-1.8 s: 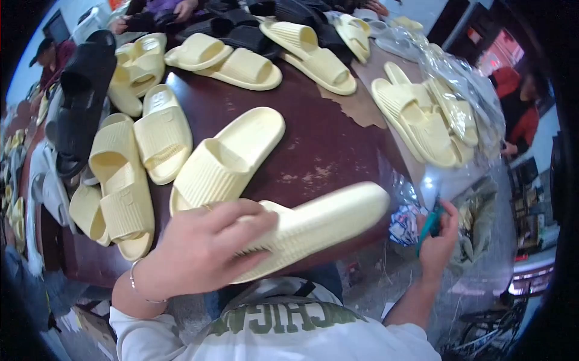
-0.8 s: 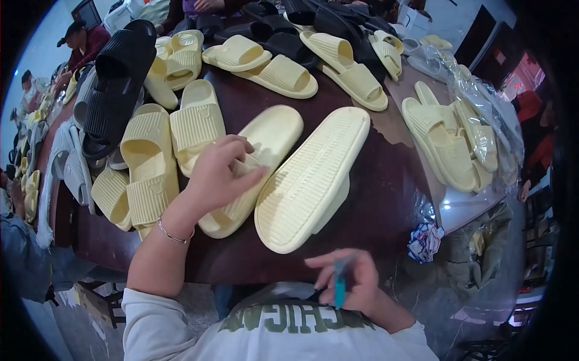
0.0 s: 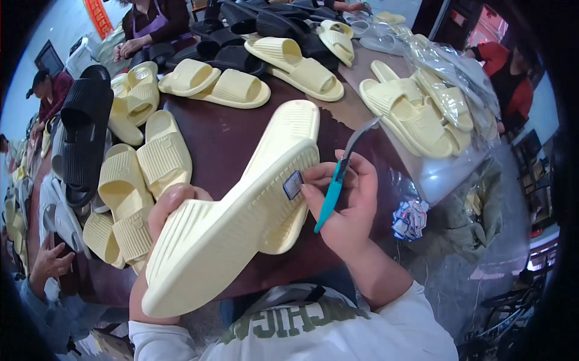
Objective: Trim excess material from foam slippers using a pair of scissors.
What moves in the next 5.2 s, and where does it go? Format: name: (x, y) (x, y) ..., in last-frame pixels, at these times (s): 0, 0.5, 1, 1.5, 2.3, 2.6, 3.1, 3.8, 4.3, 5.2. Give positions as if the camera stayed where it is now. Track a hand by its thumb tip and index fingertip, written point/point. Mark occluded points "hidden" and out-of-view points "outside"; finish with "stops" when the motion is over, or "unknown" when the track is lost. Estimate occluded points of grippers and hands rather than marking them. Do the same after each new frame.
teal-handled scissors: (339, 176) (328, 195) (450, 205) (433, 205) (407, 187) (429, 196) (430, 197) (416, 203) (421, 199) (389, 202)
yellow foam slipper: (288, 149) (288, 149) (288, 149) (288, 149) (295, 195) (326, 190) (327, 201) (316, 225) (329, 205) (304, 203)
yellow foam slipper: (226, 230) (231, 239) (227, 227) (244, 266) (183, 201) (197, 180) (213, 181) (221, 195) (236, 190) (229, 196)
blue-bordered sticker: (293, 185) (303, 208) hidden hidden hidden hidden hidden hidden hidden hidden
left hand: (171, 186)/(186, 207) (183, 189)/(191, 217) (180, 177)/(184, 198) (214, 226)/(221, 248) (161, 279)/(139, 263) (197, 243)/(180, 244) (164, 220)/(165, 218) (220, 159)/(251, 138) (201, 180)/(206, 142) (219, 238)/(218, 223)
right hand: (304, 190)/(336, 153) (313, 207)/(331, 167) (431, 216)/(448, 190) (427, 212)/(437, 195) (389, 193)/(401, 169) (411, 194)/(434, 173) (413, 198)/(436, 177) (400, 210)/(423, 182) (403, 202)/(428, 180) (373, 207)/(392, 180)

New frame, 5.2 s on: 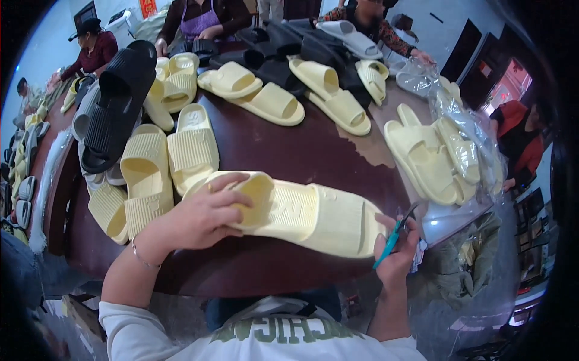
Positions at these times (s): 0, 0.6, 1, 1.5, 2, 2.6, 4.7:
teal-handled scissors: (394, 235) (393, 236) (367, 231) (325, 224) (197, 149) (306, 174) (341, 193)
yellow foam slipper: (321, 221) (299, 226) (169, 121) (79, 190) (62, 213) stops
yellow foam slipper: (258, 200) (245, 216) (146, 188) (72, 174) (71, 196) stops
yellow foam slipper: (193, 149) (193, 149) (193, 149) (193, 149) (184, 150) (252, 174) (286, 166)
yellow foam slipper: (230, 80) (230, 80) (230, 80) (230, 80) (230, 80) (230, 80) (146, 174)
left hand: (238, 237)/(243, 222) (249, 250)/(251, 247) (123, 215)/(101, 208) (70, 188)/(60, 182) (176, 230)/(175, 209) (153, 235)/(155, 219) (140, 224)/(140, 195)
right hand: (379, 237)/(401, 216) (374, 235)/(396, 215) (362, 224)/(370, 204) (314, 234)/(325, 207) (204, 169)/(208, 137) (308, 187)/(297, 159) (326, 198)/(343, 179)

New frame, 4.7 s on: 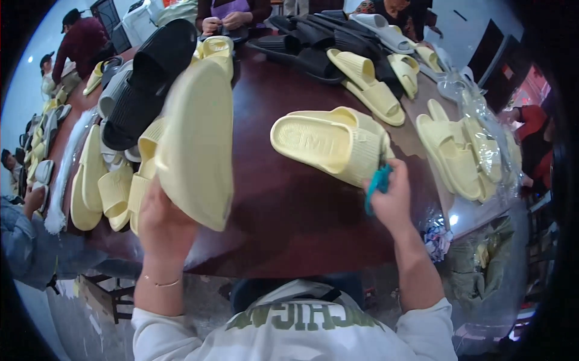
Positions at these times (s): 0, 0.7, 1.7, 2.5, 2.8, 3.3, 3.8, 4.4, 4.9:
teal-handled scissors: (380, 178) (359, 226) (455, 245) (402, 220) (380, 220) (382, 224) (341, 213) (341, 217) (338, 231)
yellow foam slipper: (327, 149) (347, 192) (347, 192) (347, 192) (332, 196) (299, 141) (271, 162) (266, 164) (274, 171)
yellow foam slipper: (197, 144) (264, 200) (255, 212) (332, 242) (322, 249) (242, 174) (220, 220) (218, 222) (222, 214)
blue-bordered sticker: hidden hidden hidden hidden hidden (322, 200) (312, 226) (319, 230) (314, 237)
left hand: (184, 199)/(183, 168) (261, 222)/(247, 193) (251, 224)/(240, 200) (317, 259)/(313, 241) (318, 216)/(334, 194) (230, 177)/(264, 146) (228, 189)/(265, 175) (229, 187)/(267, 175) (218, 188)/(254, 176)
right hand: (365, 182)/(382, 164) (344, 240)/(364, 210) (435, 249)/(457, 231) (388, 226)/(404, 207) (370, 227)/(383, 205) (360, 231)/(383, 205) (325, 227)/(346, 202) (328, 226)/(346, 200) (321, 245)/(339, 217)

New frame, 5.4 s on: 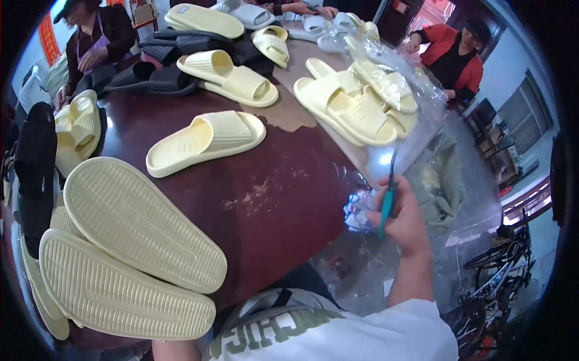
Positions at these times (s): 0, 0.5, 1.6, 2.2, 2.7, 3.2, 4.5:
teal-handled scissors: (389, 197) (393, 186) (321, 207) (323, 231) (289, 238) (228, 260) (237, 128)
yellow foam slipper: (145, 224) (154, 205) (233, 217) (210, 261) (192, 239) (134, 270) (34, 274)
yellow foam slipper: (125, 289) (115, 284) (201, 291) (119, 217) (129, 225) (67, 243) (30, 273)
nested pair of yellow slippers: (228, 78) (228, 78) (228, 78) (228, 78) (228, 78) (228, 78) (216, 99)
left hand: (172, 199)/(201, 181) (134, 241)/(152, 218) (170, 284)/(169, 263) (135, 257)/(121, 237) (201, 271)/(144, 249) (169, 301)/(126, 270) (58, 182)/(52, 153)
right hand: (364, 220)/(377, 185) (376, 198)/(393, 178) (298, 215)/(300, 201) (297, 245)/(296, 217) (266, 247)/(273, 222) (213, 270)/(210, 242) (218, 142)/(232, 119)

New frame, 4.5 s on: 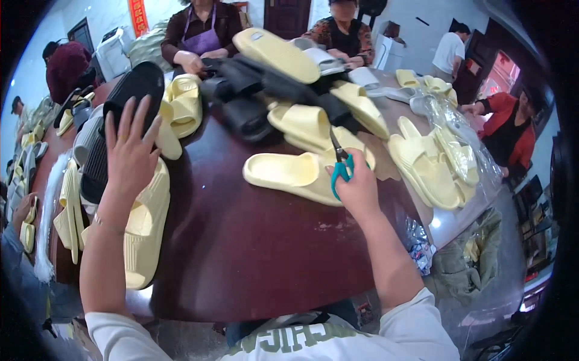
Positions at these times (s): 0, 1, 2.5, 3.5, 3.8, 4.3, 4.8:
teal-handled scissors: (341, 165) (370, 129) (386, 228) (366, 249) (471, 251) (449, 263) (416, 273)
yellow foam slipper: (297, 177) (297, 177) (297, 177) (218, 291) (353, 214) (331, 204) (381, 190)
nested pair of yellow slippers: (321, 134) (274, 160) (274, 160) (255, 226) (410, 174) (389, 202) (328, 219)
nested pair of yellow slippers: (360, 108) (350, 110) (338, 187) (348, 195) stops
left hand: (146, 149)/(151, 119) (190, 148)/(198, 121) (198, 255)/(194, 227) (180, 268)/(175, 273) (340, 185)/(326, 192) (364, 158)/(366, 142) (259, 238)/(254, 212)
right hand: (323, 172)/(338, 156) (355, 137)/(373, 124) (375, 236)/(384, 212) (339, 267)/(345, 243) (444, 245)/(448, 227) (431, 263)/(442, 248) (388, 275)/(408, 259)

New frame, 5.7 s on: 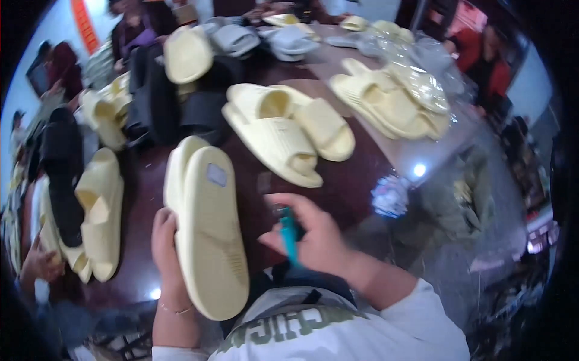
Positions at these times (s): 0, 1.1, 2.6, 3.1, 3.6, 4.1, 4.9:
teal-handled scissors: (286, 226) (268, 192) (253, 201) (283, 211) (417, 179) (388, 193) (287, 263)
nested pair of yellow slippers: (206, 226) (215, 236) (206, 231) (215, 235) (205, 231) (203, 227) (145, 237)
blue-bordered sticker: (216, 174) (237, 207) (215, 210) (246, 211) hidden hidden hidden
left hand: (171, 214)/(180, 213) (184, 233)/(196, 219) (170, 235)/(177, 223) (188, 231)/(195, 212) (180, 224)/(190, 207) (180, 224)/(184, 205) (131, 219)/(134, 206)
right hand: (265, 240)/(264, 201) (250, 207)/(261, 174) (245, 209)/(257, 177) (254, 233)/(262, 201) (397, 194)/(406, 165) (363, 209)/(378, 179) (267, 257)/(276, 242)

